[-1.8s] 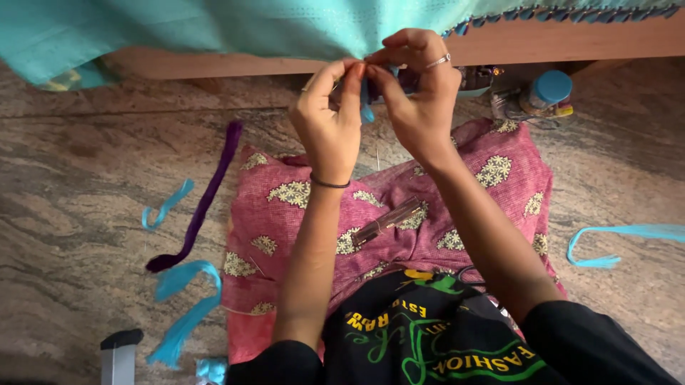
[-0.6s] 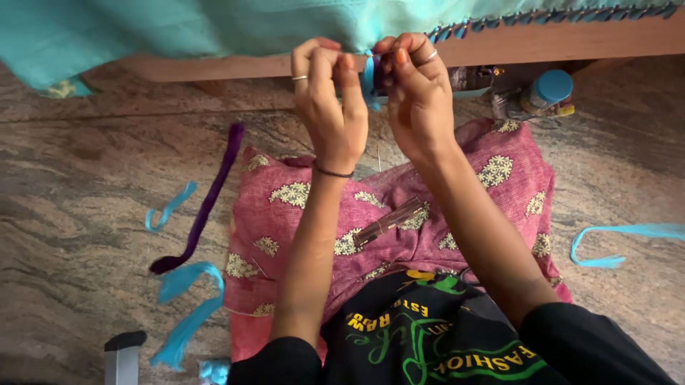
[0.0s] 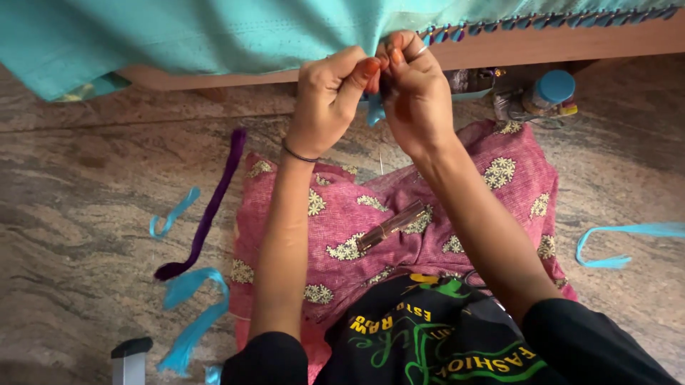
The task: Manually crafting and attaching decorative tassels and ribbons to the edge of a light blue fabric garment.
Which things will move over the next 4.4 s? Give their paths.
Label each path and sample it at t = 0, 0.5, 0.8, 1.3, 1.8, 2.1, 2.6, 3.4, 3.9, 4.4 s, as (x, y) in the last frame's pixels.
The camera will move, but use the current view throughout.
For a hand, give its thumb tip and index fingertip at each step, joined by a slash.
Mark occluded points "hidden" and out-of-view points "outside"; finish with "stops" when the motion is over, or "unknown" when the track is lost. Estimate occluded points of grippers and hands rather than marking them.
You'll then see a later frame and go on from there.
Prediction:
light blue fabric with tassels: (342, 26) (321, 30) (72, 100) hidden hidden hidden hidden (32, 96) (369, 28) (304, 43)
large black-handled scissors: (471, 278) (471, 278) (473, 274) (474, 270) (420, 157) (413, 146) (411, 141) (454, 230) (440, 220) (456, 119)
blue and purple thread bundle with needle: (376, 105) (358, 66) (347, 74) (334, 84) (340, 100) (340, 98) (341, 100) (340, 65) (332, 67) (335, 80)
left hand: (376, 62)/(370, 84) (357, 68)/(345, 42) (366, 61)/(335, 61) (316, 71)/(315, 69) (318, 81)/(325, 75) (316, 80)/(320, 71) (319, 78)/(324, 75) (333, 87)/(332, 81) (306, 46)/(310, 36) (337, 54)/(349, 57)
right hand: (392, 52)/(393, 49) (390, 165)/(394, 155) (482, 282)/(472, 272) (497, 288)/(468, 265) (467, 206)/(470, 200) (463, 182)/(454, 181) (448, 180)/(458, 184) (468, 253)/(477, 265) (454, 242)/(472, 253) (478, 160)/(499, 146)

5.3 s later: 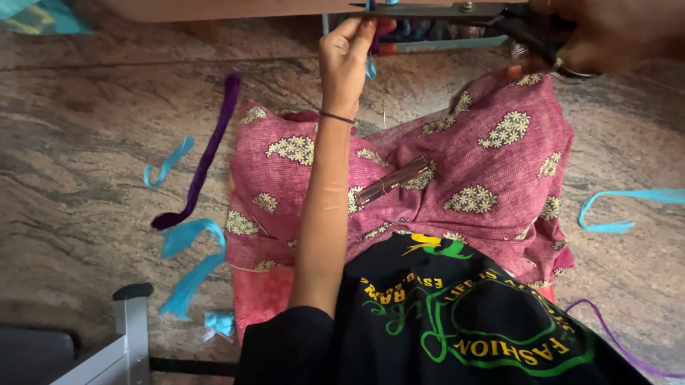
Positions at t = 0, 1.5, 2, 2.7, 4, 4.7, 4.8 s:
light blue fabric with tassels: (43, 16) (55, 17) (45, 20) (45, 20) (45, 20) outside outside
large black-handled scissors: (490, 20) (503, 21) (499, 70) (455, 243) stops
blue and purple thread bundle with needle: (372, 53) (383, 43) (350, 51) (347, 79) (479, 133) stops
left hand: (368, 19)/(385, 12) (380, 7)/(390, 13) (344, 18)/(358, 17) (339, 43)/(352, 42) (333, 35)/(329, 43) outside outside
right hand: (523, 78)/(531, 39) (531, 76)/(530, 34) (526, 128)/(532, 98) (393, 147)/(386, 115) (514, 190)/(523, 175) (424, 167)/(427, 160) (421, 157)/(426, 145)

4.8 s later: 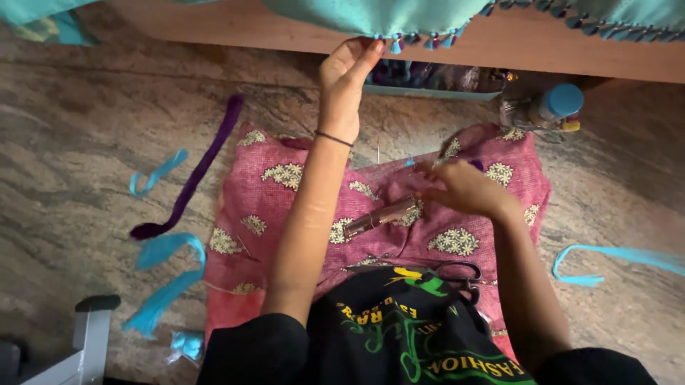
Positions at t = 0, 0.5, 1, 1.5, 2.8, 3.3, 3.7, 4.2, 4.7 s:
light blue fabric with tassels: (364, 16) (361, 6) (378, 11) (394, 2) (384, 13) (391, 10) (394, 11) (386, 11) (398, 10)
left hand: (376, 47)/(380, 40) (400, 53)/(403, 47) (413, 70)/(404, 68) (392, 52)/(432, 37) (405, 52)/(404, 50) (427, 58)/(435, 61) (431, 66)/(425, 83) (439, 60)/(435, 77) (390, 56)/(428, 56)
right hand: (420, 192)/(425, 181) (439, 78)/(427, 60) (480, 47)/(470, 47) (558, 41)/(513, 43) outside/(670, 50) outside/(667, 46) (684, 48)/(666, 59) (678, 51)/(659, 52) (629, 51)/(571, 55)

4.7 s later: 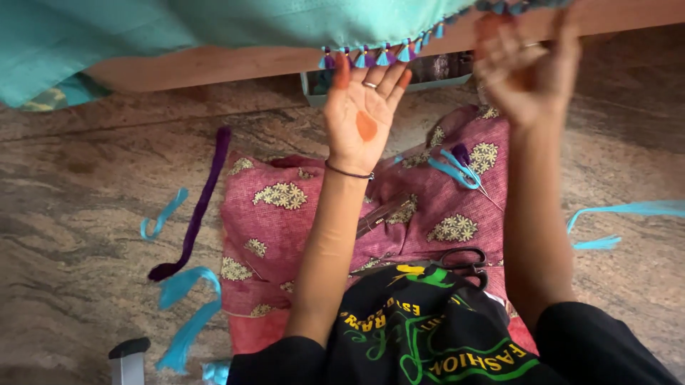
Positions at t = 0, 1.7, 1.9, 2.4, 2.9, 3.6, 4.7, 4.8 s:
light blue fabric with tassels: (326, 22) (322, 24) (322, 26) (316, 30) (302, 33) (307, 42) (301, 20) (303, 14)
left hand: (337, 64)/(374, 56) (285, 55)/(319, 40) (311, 61)/(328, 49) (334, 61)/(336, 57) (317, 67)/(325, 59) (350, 77)/(358, 72) (410, 58)/(407, 51) (424, 66)/(410, 60)

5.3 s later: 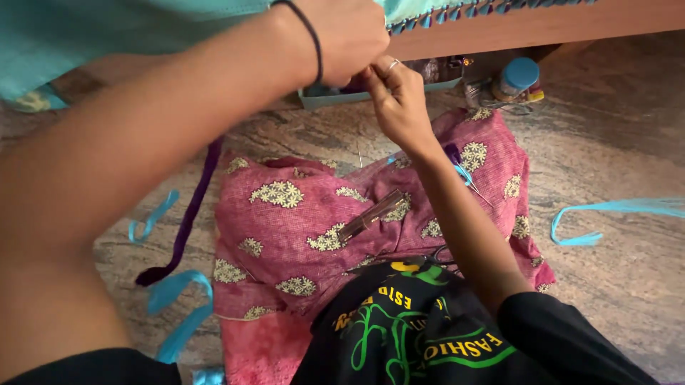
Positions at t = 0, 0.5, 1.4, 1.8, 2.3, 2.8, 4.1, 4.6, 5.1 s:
light blue fabric with tassels: (225, 13) (194, 18) outside outside outside outside outside outside (309, 2)
large black-handled scissors: (430, 259) (430, 259) (441, 263) (444, 177) (436, 137) (433, 131) (427, 134) (434, 134) (431, 176)
left hand: (348, 63)/(346, 52) (351, 69)/(351, 56) (365, 78)/(375, 69) (360, 24)/(369, 24) (361, 33)/(368, 28) (359, 20)/(363, 22) (354, 30)/(359, 27) (355, 31)/(362, 25) (338, 139)/(334, 106)
right hand: (362, 67)/(360, 72) (369, 71)/(364, 80) (468, 278)/(455, 264) (436, 206)/(449, 189) (421, 191)/(448, 180) (414, 181)/(446, 183) (409, 186)/(442, 188) (415, 188)/(449, 185) (427, 213)/(444, 202)

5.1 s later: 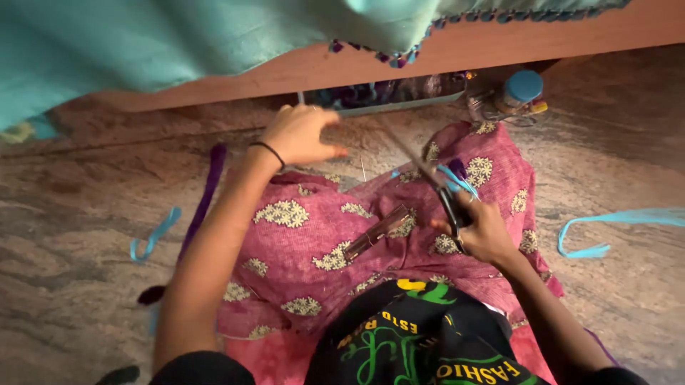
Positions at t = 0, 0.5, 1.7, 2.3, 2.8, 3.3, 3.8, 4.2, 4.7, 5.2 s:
light blue fabric with tassels: (316, 21) (290, 50) (312, 42) (319, 46) (318, 44) (323, 45) (326, 46) (316, 42) (303, 54) (311, 64)
large black-handled scissors: (439, 187) (402, 272) (415, 269) (415, 269) (415, 269) (415, 269) (415, 269) (419, 262) (421, 257) (449, 124)
left hand: (345, 152)/(340, 120) (296, 74)/(309, 64) (350, 97)/(352, 82) (358, 83)/(364, 86) (301, 90)/(347, 76) (303, 93)/(348, 77) (294, 81)/(319, 68) (338, 74)/(322, 72) (326, 63)/(322, 61) (327, 75)/(319, 54)
right hand: (434, 224)/(452, 212) (434, 299)/(432, 277) (661, 10)/outside (643, 6)/(636, 19) (640, 14)/(633, 23) (645, 7)/(634, 17) (622, 24)/(613, 47) (456, 278)/(450, 260) (468, 266)/(461, 253) (487, 159)/(495, 134)

